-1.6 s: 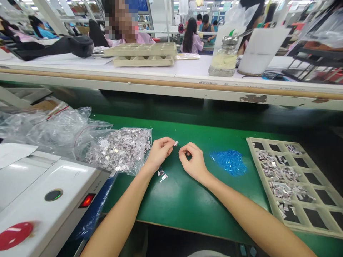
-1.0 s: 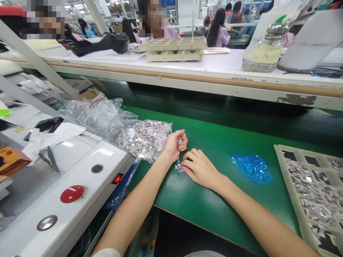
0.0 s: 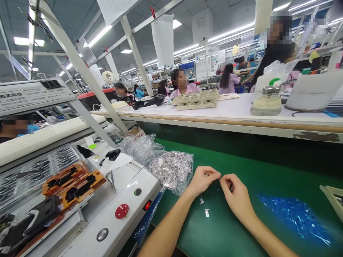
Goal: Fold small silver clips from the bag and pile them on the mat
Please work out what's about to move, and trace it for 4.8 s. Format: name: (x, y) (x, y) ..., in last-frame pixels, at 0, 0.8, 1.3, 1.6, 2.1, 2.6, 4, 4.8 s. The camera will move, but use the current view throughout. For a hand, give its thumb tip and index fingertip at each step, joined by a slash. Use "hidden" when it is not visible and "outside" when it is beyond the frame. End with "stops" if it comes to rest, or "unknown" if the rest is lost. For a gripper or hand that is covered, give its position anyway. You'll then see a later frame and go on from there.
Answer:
small silver clip: hidden hidden hidden hidden hidden (214, 180) (221, 176) (217, 172)
small silver clip: (220, 177) (214, 170) hidden hidden hidden hidden hidden hidden
left hand: (223, 174)/(221, 178) (216, 165)/(214, 171) (205, 164)/(206, 166) (206, 159)/(204, 166) (209, 163)/(207, 168) (220, 170)/(217, 176) (222, 173)/(218, 177) (218, 169)/(213, 173)

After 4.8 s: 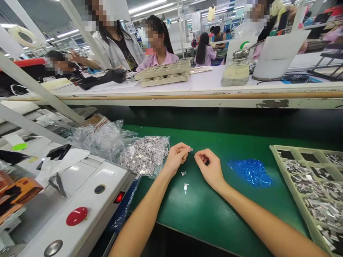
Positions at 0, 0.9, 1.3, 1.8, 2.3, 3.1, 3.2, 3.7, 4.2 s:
small silver clip: (186, 188) (186, 188) (186, 188) (186, 188) (186, 188) (193, 151) stops
small silver clip: (183, 173) (183, 174) (198, 153) (194, 152) (171, 151) hidden hidden hidden hidden
left hand: (192, 147)/(188, 151) (186, 144)/(182, 150) (199, 152)/(195, 158) (195, 151)/(193, 156) (173, 147)/(171, 151) (189, 146)/(187, 150) (196, 151)/(194, 153) stops
right hand: (196, 155)/(195, 158) (188, 172)/(186, 175) (200, 153)/(197, 153) (199, 155)/(197, 157) (195, 163)/(192, 163) (197, 154)/(194, 153) (200, 151)/(199, 151) (200, 152)/(200, 152) (198, 154)/(197, 156)

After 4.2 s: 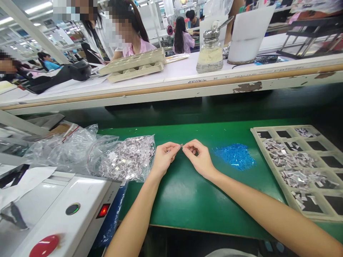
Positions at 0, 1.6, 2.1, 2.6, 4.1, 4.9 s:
left hand: (182, 146)/(180, 149) (201, 132)/(190, 140) (312, 121)/(315, 136) (309, 114)/(308, 119) (159, 201)/(159, 194) (208, 174)/(212, 169)
right hand: (184, 148)/(184, 150) (189, 174)/(191, 177) (188, 185)/(196, 183) (192, 184)/(191, 180) (201, 172)/(210, 154) (233, 166)/(222, 158)

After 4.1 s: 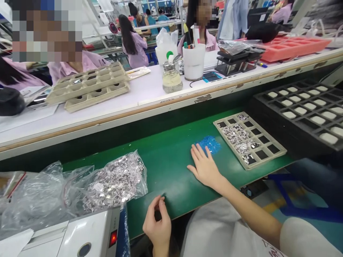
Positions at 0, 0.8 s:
left hand: (162, 202)/(160, 197) (193, 165)/(195, 161)
right hand: (188, 165)/(190, 149) (207, 153)/(199, 150)

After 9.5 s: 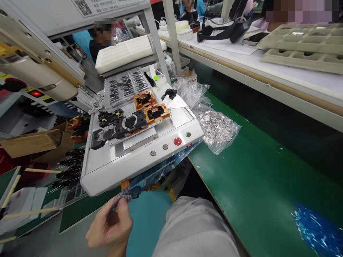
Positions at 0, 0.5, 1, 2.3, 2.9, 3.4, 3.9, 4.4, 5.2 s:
translucent blue plastic strip: (140, 187) (157, 188) (288, 207) (268, 159) (272, 158) stops
small silver clip: hidden hidden hidden hidden hidden hidden (251, 150) (274, 168) (276, 175)
left hand: (125, 199)/(114, 196) (127, 190)/(127, 184) (288, 202)/(309, 198) (249, 138)/(246, 132) (228, 139)/(230, 131) (228, 140)/(227, 142) (260, 148)/(256, 146) (283, 173)/(275, 168) (284, 180)/(275, 175)

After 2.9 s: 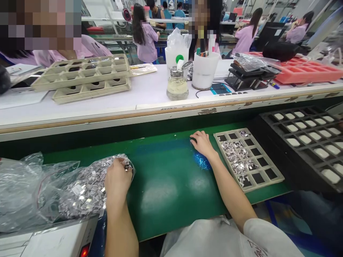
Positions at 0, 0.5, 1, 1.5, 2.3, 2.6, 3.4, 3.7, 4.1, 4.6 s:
small silver clip: hidden hidden (147, 159) (165, 156) (170, 158) (171, 158) (173, 161) stops
left hand: (128, 168)/(122, 160) (130, 168)/(131, 170) (145, 157)/(144, 155) (167, 158)/(164, 157) (172, 160)/(169, 160) (173, 160)/(170, 160) (126, 165)/(131, 160) (122, 169)/(124, 164) (130, 167)/(130, 168) (126, 166)/(126, 171)
right hand: (192, 139)/(190, 137) (192, 139)/(190, 138) (194, 140)/(191, 142) (194, 140)/(191, 142) (172, 155)/(171, 157) (172, 155)/(170, 156) (177, 159)/(171, 159) (179, 152)/(175, 151) (192, 141)/(189, 140) (191, 140)/(189, 141)

